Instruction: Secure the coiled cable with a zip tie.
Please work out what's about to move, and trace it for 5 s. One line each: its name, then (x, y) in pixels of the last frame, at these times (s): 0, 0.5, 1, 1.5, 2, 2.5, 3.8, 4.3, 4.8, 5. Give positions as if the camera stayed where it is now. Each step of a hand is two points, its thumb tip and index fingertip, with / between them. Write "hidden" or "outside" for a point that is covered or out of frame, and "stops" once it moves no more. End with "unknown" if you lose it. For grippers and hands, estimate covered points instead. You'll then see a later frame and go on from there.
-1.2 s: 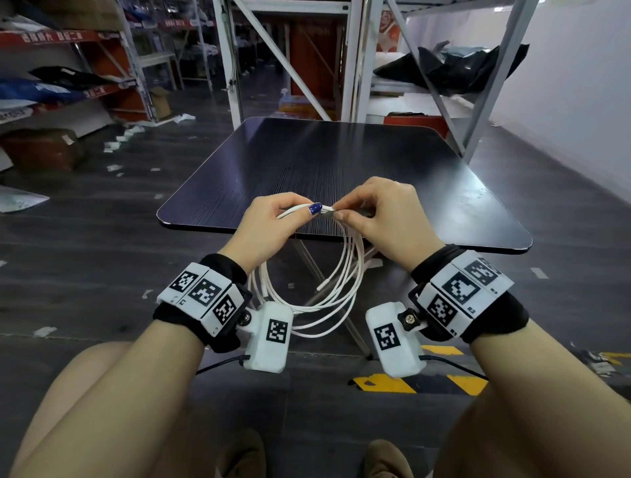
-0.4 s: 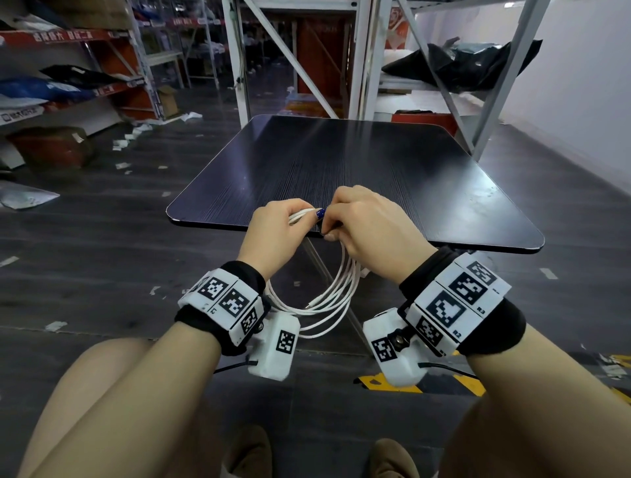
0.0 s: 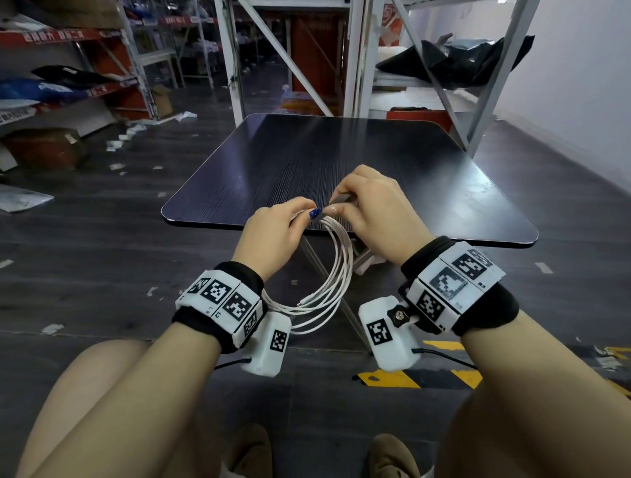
coiled white cable: (306, 272) (324, 283) (322, 277) (318, 276) (313, 268) (315, 279) (320, 294) (321, 291) (327, 292) (328, 288)
small grey cable tie: (329, 208) (340, 211) (341, 216) (335, 217) (323, 206) (324, 218) (342, 233) (341, 229) stops
left hand: (311, 210)/(317, 205) (330, 222)/(338, 214) (338, 228)/(331, 214) (329, 223)/(325, 230) (314, 207)/(312, 221) (318, 216)/(325, 220) (339, 239)/(328, 236) (341, 234)/(323, 226) (333, 226)/(324, 224) (332, 221)/(323, 217)
right hand: (328, 204)/(333, 203) (337, 191)/(341, 194) (329, 205)/(337, 211) (335, 210)/(336, 201) (328, 224)/(327, 207) (328, 225)/(332, 226) (333, 224)/(335, 234) (330, 213)/(347, 244) (328, 209)/(332, 242) (332, 200)/(338, 237)

